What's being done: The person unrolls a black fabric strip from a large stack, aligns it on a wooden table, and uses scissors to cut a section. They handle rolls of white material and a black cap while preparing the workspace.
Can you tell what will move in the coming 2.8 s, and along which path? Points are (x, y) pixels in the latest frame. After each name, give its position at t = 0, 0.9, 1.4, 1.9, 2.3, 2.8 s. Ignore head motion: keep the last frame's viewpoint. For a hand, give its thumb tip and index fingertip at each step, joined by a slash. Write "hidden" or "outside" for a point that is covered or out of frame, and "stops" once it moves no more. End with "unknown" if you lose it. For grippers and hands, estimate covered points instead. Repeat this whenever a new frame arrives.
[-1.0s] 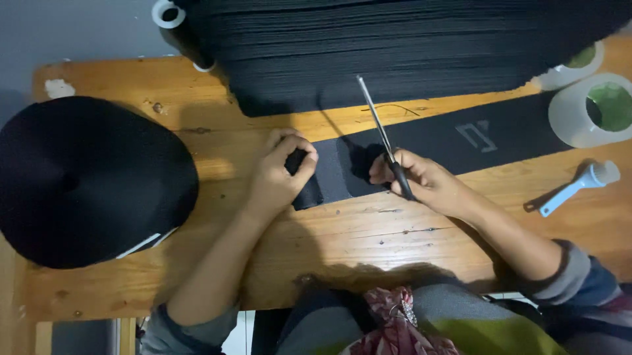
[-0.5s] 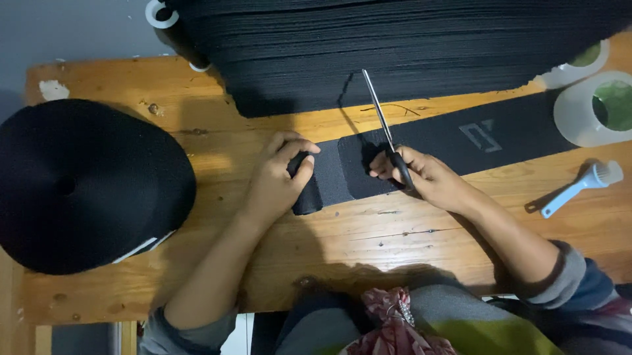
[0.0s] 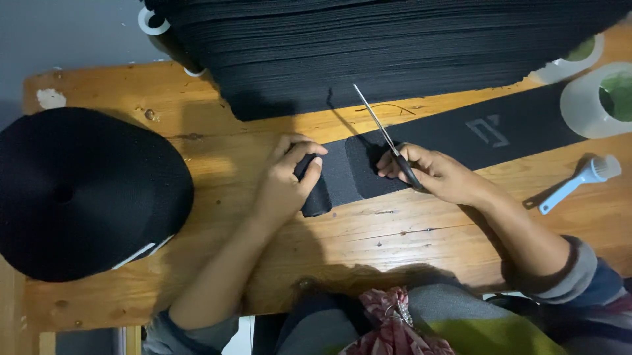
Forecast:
black-handled scissors: (393, 149) (410, 151) stops
black fabric strip with grey logo: (446, 142) (467, 140) stops
left hand: (318, 158)/(324, 152) (329, 158)/(347, 148) (352, 161)/(355, 135) (348, 158)/(350, 139) (351, 157)/(357, 136) (352, 157)/(363, 134)
right hand: (393, 173)/(392, 178) (412, 175)/(408, 176) (412, 173)/(411, 177) (413, 172)/(413, 177) (411, 173)/(412, 177) (415, 169)/(410, 174)

